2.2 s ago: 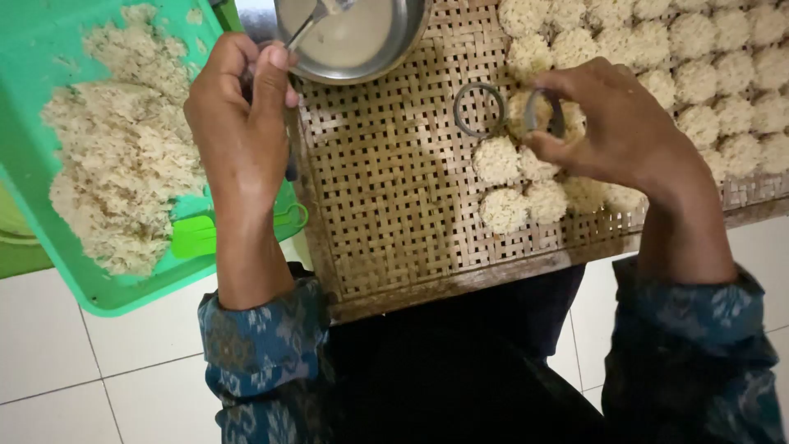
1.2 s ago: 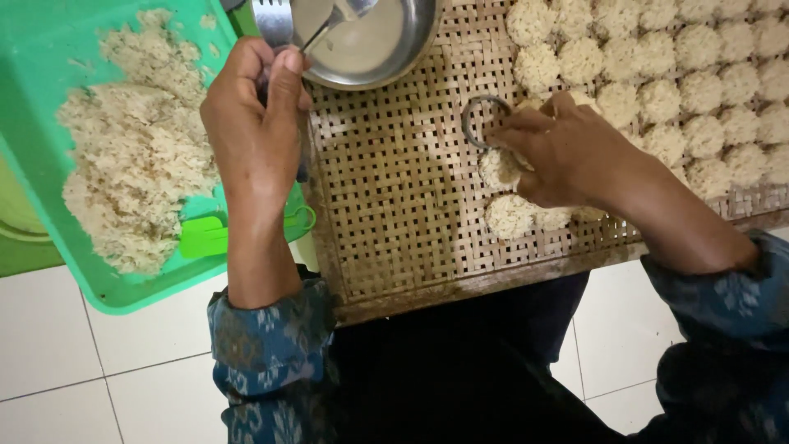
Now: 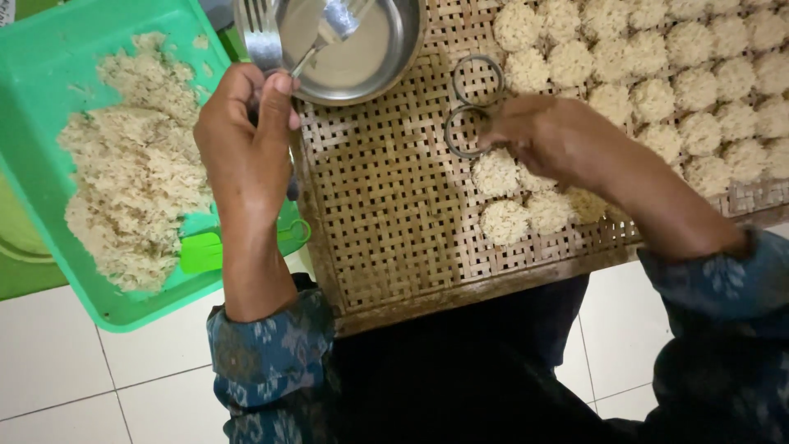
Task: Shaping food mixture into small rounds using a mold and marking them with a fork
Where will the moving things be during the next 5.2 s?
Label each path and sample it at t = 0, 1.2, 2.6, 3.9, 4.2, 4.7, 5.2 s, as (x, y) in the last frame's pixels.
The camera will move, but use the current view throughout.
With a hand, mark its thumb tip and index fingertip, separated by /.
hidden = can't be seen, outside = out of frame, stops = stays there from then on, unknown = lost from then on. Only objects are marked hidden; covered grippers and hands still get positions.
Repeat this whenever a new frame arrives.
gray ring mold: (469, 132) (469, 148) stops
metal fork: (270, 69) (273, 71) (267, 75) (67, 146) outside outside outside
metal fork: (306, 58) (310, 59) (296, 62) (85, 113) outside outside outside
left hand: (283, 78)/(289, 93) (287, 82)/(284, 104) (276, 93)/(274, 93) (77, 157)/(122, 169) outside outside/(22, 252) outside/(17, 281)
right hand: (507, 132)/(481, 137) (521, 165)/(479, 171) (471, 75)/(484, 86) (309, 3)/outside (159, 189)/(118, 165) (207, 176)/(163, 164) (224, 185)/(147, 138)

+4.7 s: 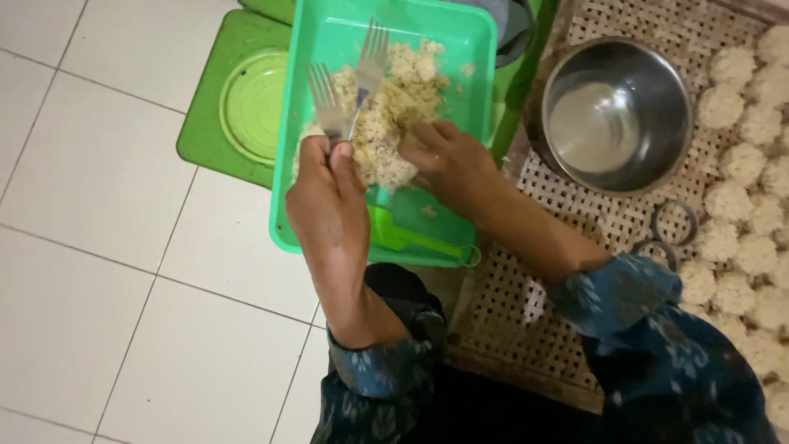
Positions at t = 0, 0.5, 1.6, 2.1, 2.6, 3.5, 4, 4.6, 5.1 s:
steel bowl: (615, 117) (615, 117) (683, 62) (706, 63) (695, 60) stops
metal fork: (335, 136) (290, 152) (286, 142) (269, 139) (380, 148) (355, 143) (382, 144) (417, 143) (392, 143)
metal fork: (356, 113) (316, 132) (303, 121) (287, 120) (410, 124) (380, 120) (410, 125) (449, 126) (422, 126)
green plastic tray of rice mixture: (385, 130) (385, 130) (403, 144) (411, 133) stops
small clump of rice mixture: hidden hidden hidden hidden hidden hidden (539, 157) (724, 237) (711, 224)
left hand: (337, 148)/(346, 158) (305, 166)/(313, 173) (296, 155)/(294, 156) (277, 148)/(282, 159) (387, 162)/(387, 168) (362, 155)/(373, 160) (393, 157)/(396, 165) (426, 158)/(428, 164) (402, 161)/(408, 167)
right hand: (414, 172)/(400, 148) (443, 187)/(427, 128) (630, 140)/(644, 119) (654, 140)/(671, 88) (448, 181)/(438, 155) (439, 167)/(425, 149) (559, 156)/(535, 134) (737, 234)/(709, 220) (726, 242)/(728, 219)

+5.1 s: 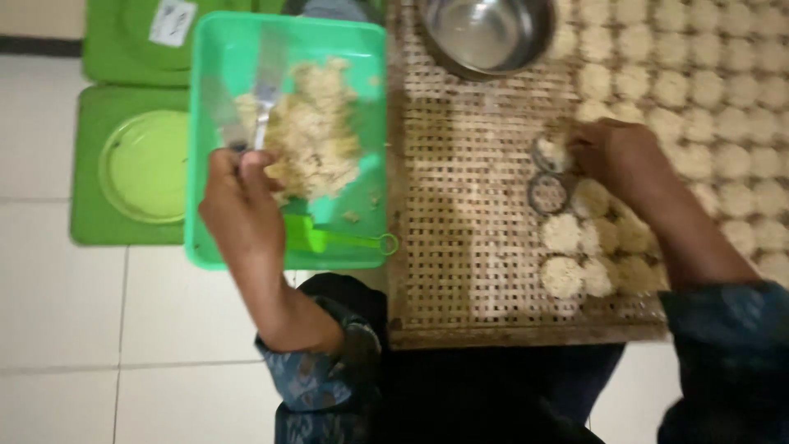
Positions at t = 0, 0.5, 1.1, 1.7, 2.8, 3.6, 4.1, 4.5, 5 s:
metal fork: (238, 146) (217, 160) (186, 167) (194, 165) (210, 142) (310, 127) (377, 132) (451, 147) (492, 169)
metal fork: (261, 123) (235, 135) (201, 141) (212, 139) (229, 118) (333, 113) (403, 121) (476, 127) (500, 123)
small clump of rice mixture: hidden hidden hidden (296, 137) (307, 126) (567, 180) (575, 187) (573, 195) (593, 195)
left hand: (253, 159)/(264, 165) (225, 170)/(234, 179) (193, 177)/(216, 186) (204, 174)/(217, 183) (218, 153)/(228, 161) (315, 141)/(320, 152) (386, 146)/(388, 155) (457, 156)/(458, 156) (513, 152)/(509, 149)
right hand: (574, 161)/(570, 142) (337, 145)/(337, 166) (341, 164)/(329, 142) (311, 154)/(302, 118) (321, 128)/(320, 98) (570, 188)/(562, 164) (585, 183)/(568, 199) (577, 194)/(556, 184) (534, 229)/(525, 205)

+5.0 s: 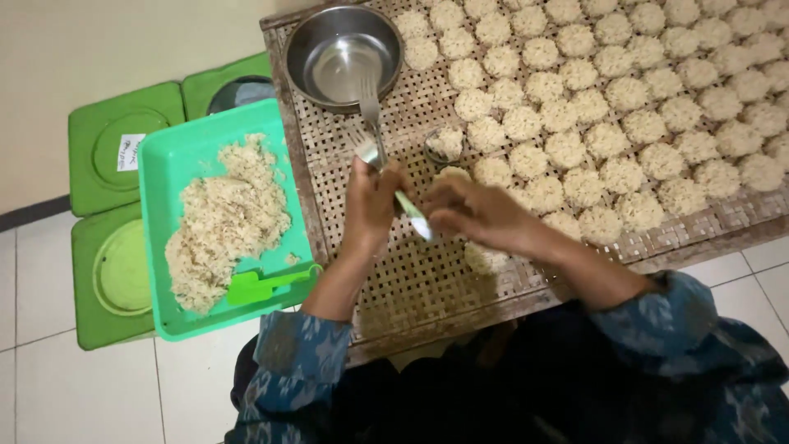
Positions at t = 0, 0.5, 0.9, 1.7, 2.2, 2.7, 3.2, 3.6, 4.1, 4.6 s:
metal fork: (385, 176) (518, 121) (555, 130) (521, 122) (511, 132) (521, 128) (507, 134) (522, 130) (520, 131) (513, 133)
metal fork: (376, 136) (414, 172) (419, 181) (418, 164) (420, 161) (435, 157) (428, 159) (419, 164) (421, 162) (431, 162)
left hand: (396, 157)/(395, 155) (396, 187)/(402, 180) (398, 199)/(406, 184) (396, 177)/(406, 165) (401, 175)/(407, 165) (415, 169)/(426, 162) (409, 166)/(422, 157) (394, 170)/(411, 164) (398, 169)/(412, 163) (414, 169)/(420, 161)
right hand: (431, 219)/(427, 198) (581, 130)/(591, 128) (599, 108)/(598, 108) (573, 113)/(559, 114) (546, 127)/(535, 128) (557, 128)/(543, 128) (546, 124)/(532, 128) (571, 111)/(553, 113) (564, 117)/(548, 120) (557, 125)/(541, 126)

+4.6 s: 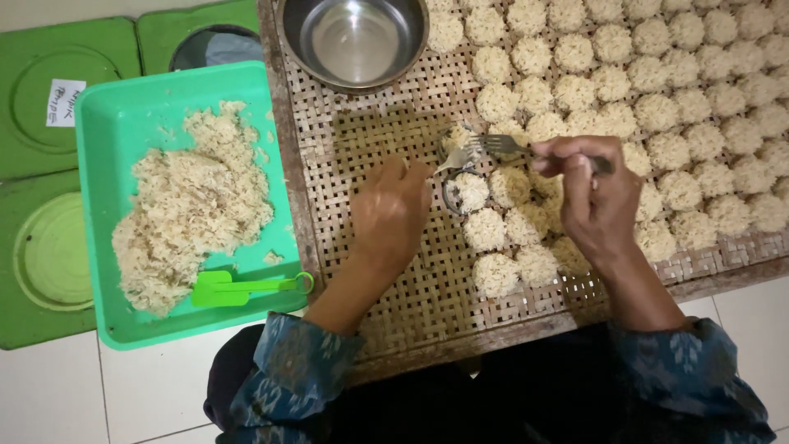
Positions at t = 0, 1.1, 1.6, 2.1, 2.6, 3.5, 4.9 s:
metal fork: (530, 150) (509, 139) (517, 134) (533, 139) (535, 136) (519, 146) (518, 154)
metal fork: (436, 170) (424, 160) (424, 156) (427, 158) (433, 159) (414, 166) (405, 150)
left hand: (417, 176)/(425, 168) (402, 166)/(413, 157) (400, 164)/(414, 156) (403, 165)/(417, 153) (405, 169)/(422, 157) (386, 175)/(406, 165) (389, 168)/(392, 155)
right hand: (579, 149)/(561, 147) (546, 145)/(530, 146) (552, 139)/(537, 138) (574, 138)/(558, 140) (579, 133)/(559, 135) (566, 140)/(549, 141) (564, 147)/(559, 144)

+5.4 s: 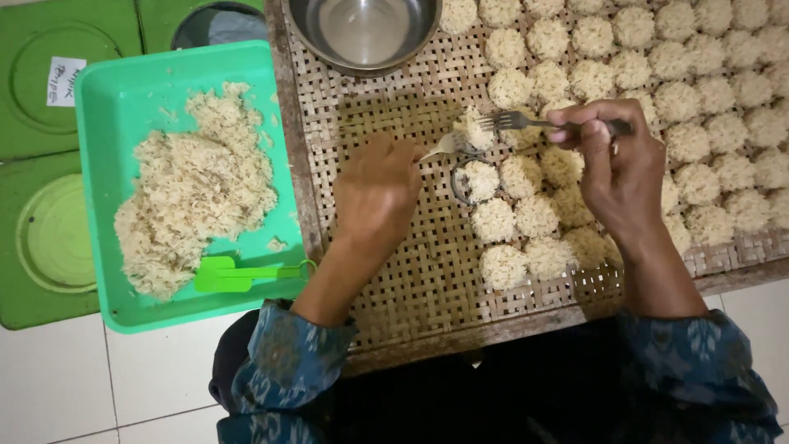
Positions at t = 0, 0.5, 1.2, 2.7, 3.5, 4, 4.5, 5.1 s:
metal fork: (542, 123) (523, 141) (519, 120) (545, 129) (535, 116) (505, 122) (511, 128) (536, 128)
metal fork: (425, 157) (428, 157) (425, 159) (417, 141) (422, 152) stops
right hand: (585, 116)/(583, 115) (564, 134)/(550, 135) (562, 119)/(547, 115) (580, 124)/(574, 125) (581, 120)/(558, 121) (536, 133)/(519, 133) (551, 136)/(536, 134) (575, 130)/(569, 128)

